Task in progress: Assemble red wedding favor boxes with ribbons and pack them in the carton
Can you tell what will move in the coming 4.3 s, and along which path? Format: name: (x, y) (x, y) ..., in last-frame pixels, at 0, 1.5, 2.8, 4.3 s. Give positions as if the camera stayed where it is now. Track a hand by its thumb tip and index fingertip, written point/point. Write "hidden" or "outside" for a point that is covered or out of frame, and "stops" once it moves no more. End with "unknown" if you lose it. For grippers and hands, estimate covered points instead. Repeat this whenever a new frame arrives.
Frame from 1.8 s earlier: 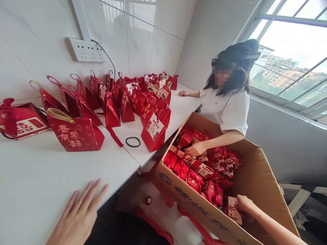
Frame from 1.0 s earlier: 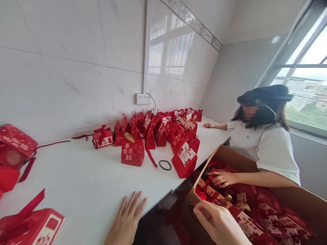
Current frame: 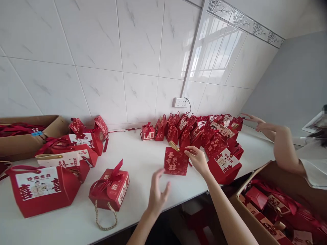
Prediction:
red favor box with gold strap handle: (176, 161) (177, 179) stops
left hand: (170, 180)/(166, 169) (180, 167)/(178, 168) (180, 166)/(177, 167) (180, 166)/(176, 170)
right hand: (184, 150)/(184, 150) (182, 158)/(181, 158) (181, 166)/(179, 166) (181, 166)/(182, 168)

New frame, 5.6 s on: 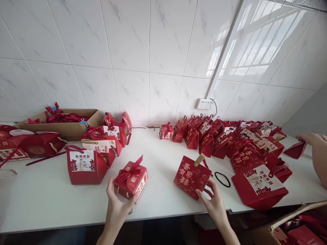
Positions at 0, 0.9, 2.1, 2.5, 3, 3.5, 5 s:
red favor box with gold strap handle: (192, 177) (191, 159) stops
red box with ribbon bow and rope handle: (131, 181) (203, 204) (191, 184) (182, 185) (194, 190) (191, 189) (191, 193)
left hand: (136, 190)/(112, 176) (192, 233)/(179, 171) (181, 187)/(178, 162) (182, 183)/(173, 158) (193, 193)/(184, 167) (188, 185)/(183, 186) (185, 175)/(177, 186)
right hand: (198, 188)/(203, 179) (226, 241)/(218, 181) (195, 215)/(217, 202) (215, 212)/(211, 191) (206, 185)/(205, 188) (203, 185)/(201, 188) (206, 187)/(200, 189)

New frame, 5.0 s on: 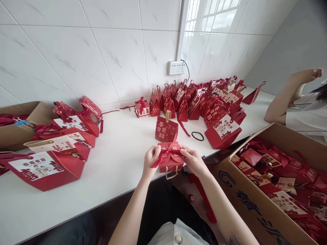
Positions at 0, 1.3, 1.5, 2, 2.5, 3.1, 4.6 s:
red box with ribbon bow and rope handle: (170, 157) (170, 157) (170, 157) (171, 157) (175, 155) (181, 153) (190, 146)
left hand: (161, 145)/(157, 156) (170, 150)/(161, 139) (172, 151)/(164, 141) (172, 152)/(165, 146) (177, 149)/(170, 143) (184, 146)/(176, 141) (190, 143)/(183, 137)
right hand: (180, 148)/(177, 152) (184, 155)/(185, 160) (182, 160)/(186, 170) (179, 173)/(183, 183) (197, 168)/(197, 179) (195, 180)/(197, 189) (181, 157)/(179, 167)

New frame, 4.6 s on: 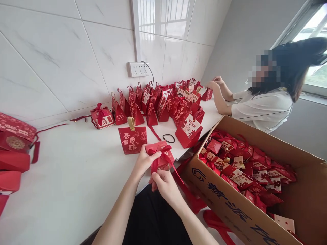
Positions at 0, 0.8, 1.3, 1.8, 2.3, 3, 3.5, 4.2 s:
red box with ribbon bow and rope handle: (160, 156) (160, 156) (159, 156) (160, 157) (161, 158) (161, 158) (161, 158) (173, 160)
left hand: (160, 152)/(152, 147) (161, 152)/(153, 148) (161, 151)/(153, 147) (161, 152)/(153, 148) (153, 149)/(151, 153) (151, 148)/(149, 156) (160, 155)/(151, 144) (170, 174)/(160, 142)
right hand: (151, 173)/(150, 185) (152, 173)/(150, 184) (144, 175)/(149, 188) (150, 182)/(155, 198) (166, 139)/(174, 151) (170, 146)/(173, 155) (169, 148)/(173, 157) (180, 175)/(183, 144)

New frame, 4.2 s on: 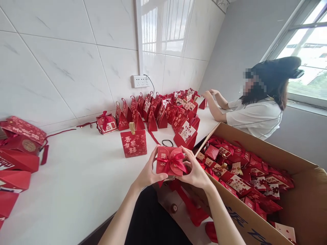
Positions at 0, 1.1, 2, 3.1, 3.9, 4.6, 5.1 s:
red box with ribbon bow and rope handle: (170, 161) (188, 147) (273, 174) (239, 159) (255, 186) (200, 163) (201, 161)
left hand: (167, 174)/(159, 145) (151, 173)/(164, 163) (152, 170)/(163, 162) (156, 170)/(168, 160) (158, 171)/(168, 160) (153, 170)/(165, 161) (154, 176)/(164, 164)
right hand: (177, 175)/(180, 147) (191, 162)/(202, 136) (274, 179)/(293, 171) (246, 168)/(248, 151) (263, 198)/(263, 178) (202, 168)/(206, 155) (203, 159)/(204, 159)

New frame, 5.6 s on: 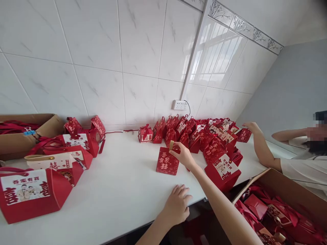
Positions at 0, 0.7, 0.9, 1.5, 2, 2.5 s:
red favor box with gold strap handle: (168, 161) (195, 204) (201, 210) (189, 215) (175, 217) (180, 201)
left hand: (189, 208)/(193, 199) (198, 180)/(193, 168) (209, 183)/(206, 181) (202, 190)/(197, 199) (184, 199)/(182, 200) (205, 237)/(209, 238)
right hand: (171, 151)/(171, 145) (200, 173)/(197, 172) (208, 176)/(207, 179) (198, 180)/(199, 187) (184, 192)/(182, 192) (221, 226)/(210, 223)

